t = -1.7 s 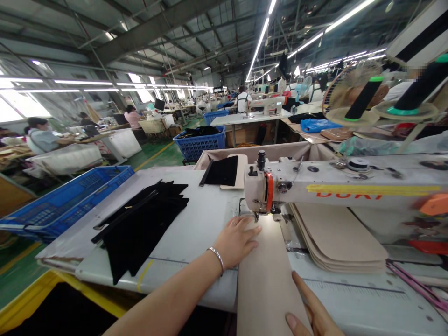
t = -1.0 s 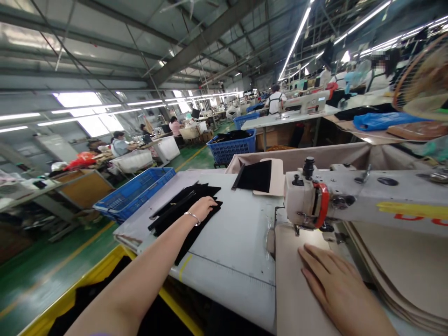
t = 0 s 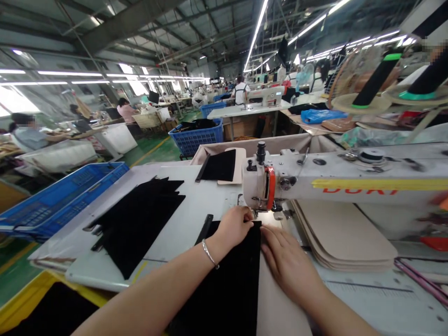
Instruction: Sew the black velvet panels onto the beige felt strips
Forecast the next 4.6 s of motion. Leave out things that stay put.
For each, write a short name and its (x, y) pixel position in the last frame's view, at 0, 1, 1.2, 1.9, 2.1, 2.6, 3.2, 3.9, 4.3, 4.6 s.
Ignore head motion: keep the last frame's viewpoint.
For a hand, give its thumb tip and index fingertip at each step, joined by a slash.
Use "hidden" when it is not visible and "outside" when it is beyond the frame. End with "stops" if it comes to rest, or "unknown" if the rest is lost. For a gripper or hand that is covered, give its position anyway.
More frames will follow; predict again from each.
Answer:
beige felt strip: (274, 297) (284, 297) (284, 296) (279, 280) (279, 281) (279, 272) (274, 243) (269, 223) (269, 218) (268, 217)
black velvet panel: (227, 285) (240, 281) (239, 279) (233, 272) (231, 274) (234, 270) (232, 233) (230, 206) (228, 191) (227, 185)
left hand: (251, 225)/(254, 222) (253, 232)/(259, 224) (253, 231)/(260, 223) outside outside (260, 284)/(270, 259) (255, 301)/(268, 290) (253, 248)/(262, 245) (253, 227)/(259, 227) (251, 219)/(256, 220)
right hand: (266, 248)/(260, 231) (262, 250)/(259, 229) (263, 250)/(259, 231) outside/(276, 333) unknown

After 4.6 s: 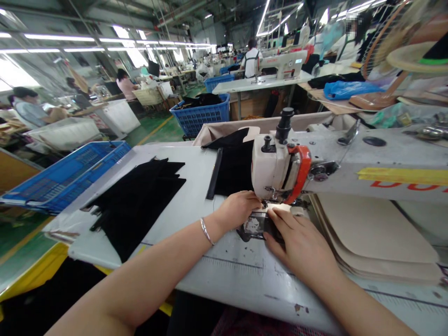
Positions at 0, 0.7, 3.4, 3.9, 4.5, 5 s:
beige felt strip: hidden hidden (282, 293) (271, 275) (261, 254) (264, 257)
black velvet panel: hidden hidden (126, 211) (126, 211) (128, 205) (106, 203)
left hand: (258, 208)/(264, 210) (258, 208)/(264, 210) (262, 261)/(264, 234) (265, 237)/(273, 220) (162, 195)/(160, 188) (128, 187)/(140, 175)

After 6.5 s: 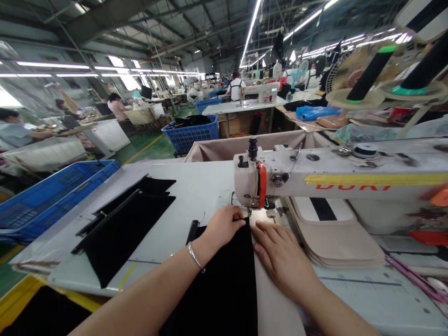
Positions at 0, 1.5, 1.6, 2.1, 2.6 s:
left hand: (244, 223)/(243, 222) (248, 216)/(248, 212) (247, 216)/(248, 212) (248, 218)/(251, 220) (246, 222)/(251, 222)

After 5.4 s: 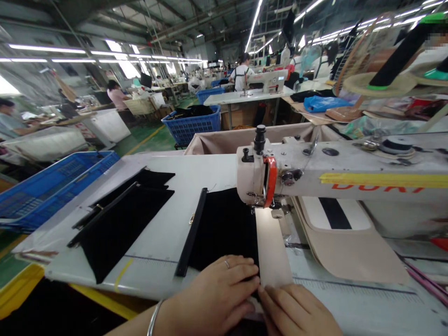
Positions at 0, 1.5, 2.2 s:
beige felt strip: (272, 247) (266, 216) (264, 210)
black velvet panel: (224, 231) (223, 193) (222, 180)
left hand: (254, 300)/(263, 281) (247, 233)/(256, 232) (246, 213)/(252, 215)

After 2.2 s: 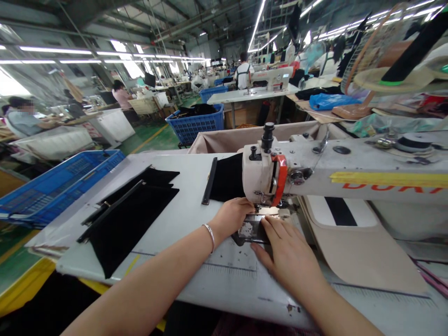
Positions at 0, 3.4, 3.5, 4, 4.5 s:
left hand: (250, 212)/(257, 214) (260, 235)/(266, 221) (243, 226)/(253, 217) (164, 192)/(167, 190) (175, 205)/(184, 201)

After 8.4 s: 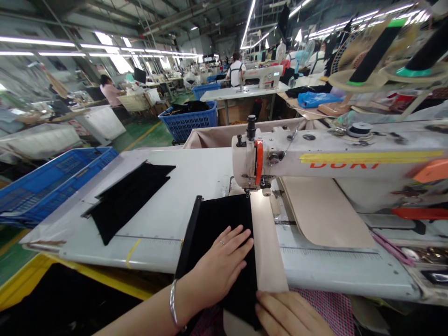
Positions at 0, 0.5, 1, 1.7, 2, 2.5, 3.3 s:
beige felt strip: (266, 250) (265, 248) (263, 234) (263, 227) (262, 223) (260, 206) (258, 197)
black velvet panel: (221, 252) (223, 253) (223, 233) (222, 220) (223, 216) (222, 196) (220, 174)
left hand: (243, 264)/(259, 245) (244, 261)/(258, 246) (242, 237)/(255, 225) (243, 272)/(254, 272) (242, 266)/(253, 266) (242, 239)/(251, 240) (241, 204)/(247, 206)

